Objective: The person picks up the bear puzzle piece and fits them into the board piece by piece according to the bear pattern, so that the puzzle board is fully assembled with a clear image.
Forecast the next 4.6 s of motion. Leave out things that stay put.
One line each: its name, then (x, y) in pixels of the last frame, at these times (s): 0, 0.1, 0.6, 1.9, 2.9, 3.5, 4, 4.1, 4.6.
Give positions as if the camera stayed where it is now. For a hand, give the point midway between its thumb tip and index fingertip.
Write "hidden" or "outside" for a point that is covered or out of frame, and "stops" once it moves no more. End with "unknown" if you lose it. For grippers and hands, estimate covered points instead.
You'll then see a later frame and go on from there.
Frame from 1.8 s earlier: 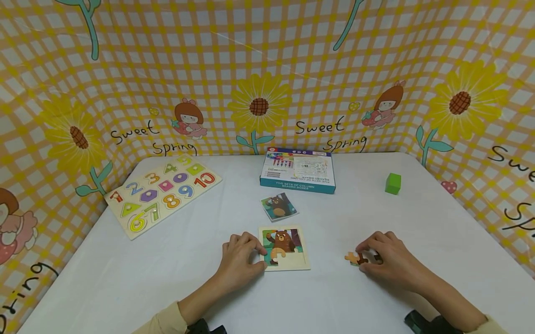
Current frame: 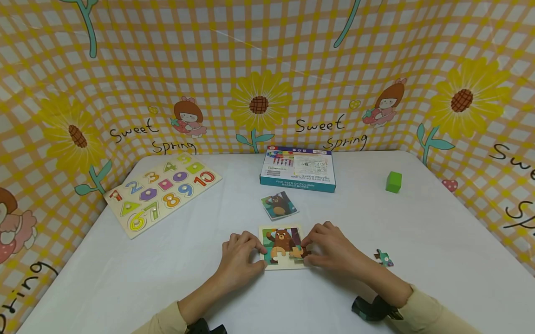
orange and brown bear puzzle piece: (298, 251) (294, 252) (285, 256) stops
left hand: (279, 256) (279, 256) (279, 256) (291, 255) stops
right hand: (317, 252) (314, 253) (303, 255) (302, 256) (303, 257) (303, 257) (314, 252) (318, 251) (348, 246)

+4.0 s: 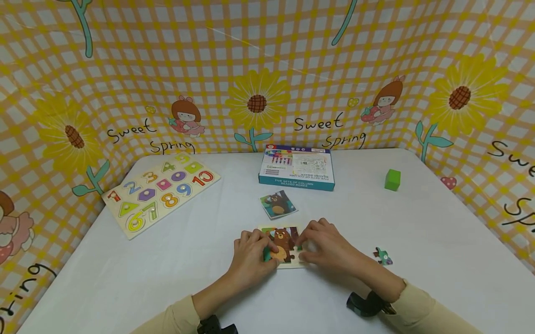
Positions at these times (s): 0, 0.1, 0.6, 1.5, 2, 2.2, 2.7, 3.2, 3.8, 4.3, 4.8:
green and purple corner puzzle piece: (383, 256) (383, 256) (383, 256) (383, 256) (384, 256) (384, 256) (383, 255) (369, 251) (330, 251) (311, 248) (301, 251)
right hand: (313, 251) (317, 250) (347, 245) (389, 257) (397, 258) (397, 258) (396, 256) (383, 254) (347, 252) (327, 250) (317, 252)

